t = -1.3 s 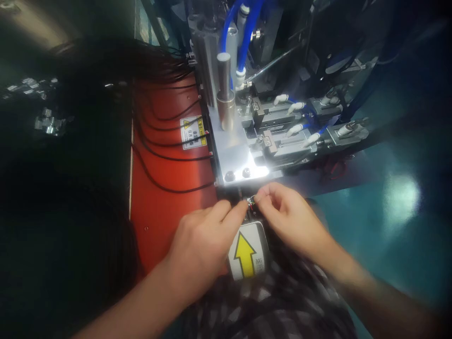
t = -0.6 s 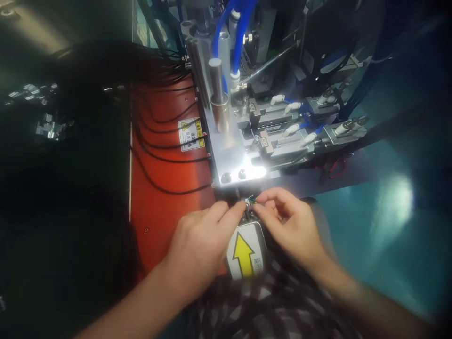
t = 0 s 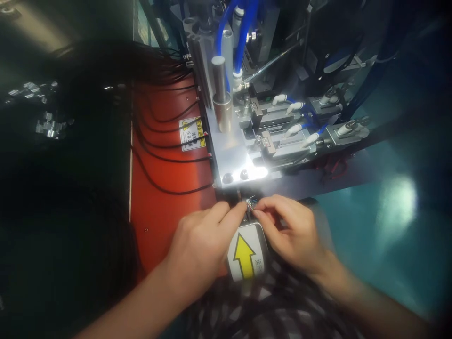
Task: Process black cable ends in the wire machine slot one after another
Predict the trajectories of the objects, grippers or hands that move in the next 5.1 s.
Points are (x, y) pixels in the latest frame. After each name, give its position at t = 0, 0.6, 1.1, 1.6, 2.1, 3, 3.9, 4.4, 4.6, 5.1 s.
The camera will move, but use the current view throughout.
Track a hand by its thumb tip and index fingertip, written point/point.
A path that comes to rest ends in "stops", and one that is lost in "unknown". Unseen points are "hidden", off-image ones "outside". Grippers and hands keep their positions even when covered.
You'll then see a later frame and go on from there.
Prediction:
right hand: (260, 212)/(259, 216) (258, 205)/(259, 212) (259, 204)/(260, 211) (259, 206)/(260, 214) (254, 196)/(256, 205) (255, 199)/(259, 207) (256, 203)/(257, 208) (258, 204)/(257, 210) (258, 202)/(257, 208) (253, 198)/(257, 208)

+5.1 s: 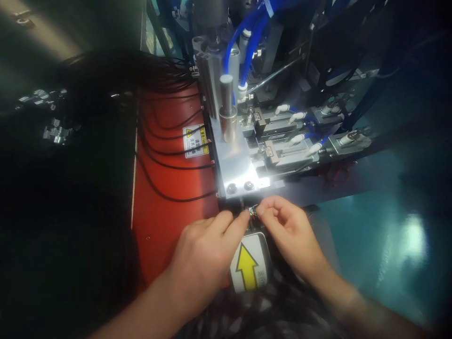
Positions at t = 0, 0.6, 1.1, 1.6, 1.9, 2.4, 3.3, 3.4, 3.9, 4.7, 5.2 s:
right hand: (256, 207)/(260, 217) (260, 212)/(260, 219) (260, 209)/(261, 218) (258, 218)/(259, 224) (263, 213)/(262, 219) (265, 207)/(262, 212) (260, 207)/(259, 212) (261, 208)/(260, 214) (260, 207)/(261, 216) (265, 217)/(263, 225) (260, 212)/(262, 217)

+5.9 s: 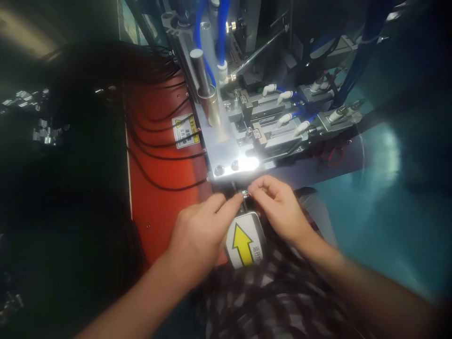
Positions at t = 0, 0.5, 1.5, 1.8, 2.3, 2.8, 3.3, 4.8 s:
thin black cable with stripped end: (241, 196) (233, 198) (231, 199) (232, 199) (231, 199) (231, 199) (231, 199) (198, 210)
left hand: (232, 215)/(239, 197) (220, 207)/(228, 204) (214, 208)/(226, 201) (213, 209)/(224, 201) (212, 210)/(224, 201) (212, 211)/(225, 201) (211, 211)/(224, 201) (161, 225)/(178, 216)

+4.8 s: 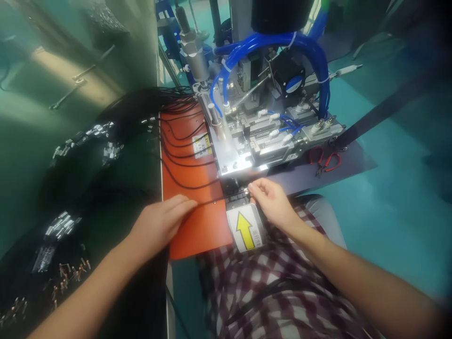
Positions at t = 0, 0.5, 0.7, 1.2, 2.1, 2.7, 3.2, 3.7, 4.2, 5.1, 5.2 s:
thin black cable with stripped end: (210, 202) (210, 200) (211, 200) (210, 200) (209, 198) (206, 181) (199, 182) stops
thin black cable with stripped end: hidden hidden hidden hidden hidden hidden hidden hidden (146, 335) (223, 312) (230, 317)
left hand: (184, 211)/(196, 206) (192, 219)/(203, 200) (193, 218)/(203, 200) (193, 218)/(203, 200) (191, 219)/(203, 201) (191, 199)/(200, 182) (181, 202)/(192, 183) (180, 202)/(195, 183) (179, 201)/(192, 182) (179, 200)/(195, 185) (178, 203)/(197, 188)
right hand: (248, 185)/(252, 195) (247, 184)/(252, 194) (251, 181)/(253, 195) (248, 185)/(253, 196) (284, 223)/(288, 238) (271, 248)/(280, 260) (241, 284)/(250, 288) outside outside (229, 323)/(233, 338) (235, 333)/outside

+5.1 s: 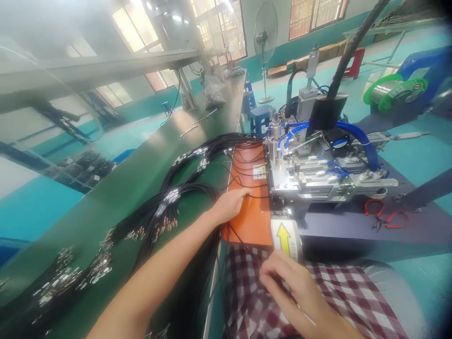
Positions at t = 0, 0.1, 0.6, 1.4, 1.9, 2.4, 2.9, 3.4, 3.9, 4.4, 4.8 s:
thin black cable with stripped end: (264, 267) (269, 270) (273, 270) (221, 261) (261, 257) (281, 232) (275, 216) (284, 216) stops
left hand: (242, 198)/(253, 193) (241, 200)/(254, 195) (222, 200)/(221, 191) (223, 234)/(217, 220) (219, 232)/(217, 217) (269, 236)/(270, 243) (274, 215)/(277, 223) (284, 218)/(279, 224) (284, 218)/(281, 226) (284, 218)/(286, 219) (284, 222)/(279, 226)
right hand: (268, 274)/(268, 287) (271, 280)/(272, 291) (278, 276)/(278, 289) (223, 261)/(225, 261) (258, 268)/(256, 270) (311, 234)/(302, 238) (288, 222)/(289, 210) (295, 224)/(295, 222) (290, 218)/(290, 221) (294, 219)/(291, 215) (289, 220)/(290, 220)

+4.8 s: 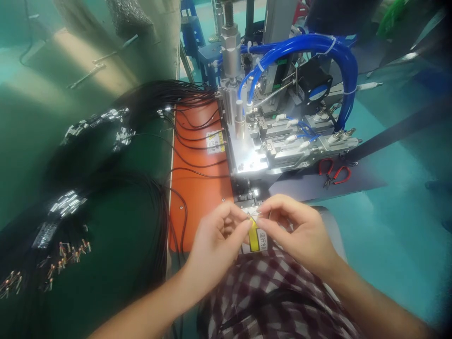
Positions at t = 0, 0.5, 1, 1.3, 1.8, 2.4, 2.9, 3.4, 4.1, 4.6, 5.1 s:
left hand: (253, 222)/(246, 228) (251, 215)/(250, 216) (252, 218)/(252, 212) (249, 217)/(249, 213) (249, 215)/(247, 226) (252, 218)/(247, 226) (251, 221)/(244, 229) (254, 224)/(245, 232) (251, 214)/(245, 224) (249, 210)/(243, 221) (250, 210)/(244, 220)
right hand: (259, 218)/(260, 218) (256, 214)/(257, 221) (257, 215)/(257, 220) (256, 220)/(257, 229) (255, 225)/(257, 240) (254, 222)/(255, 223) (254, 223)/(258, 227) (259, 219)/(257, 227) (251, 218)/(253, 223) (250, 213)/(251, 216) (255, 211)/(255, 221)

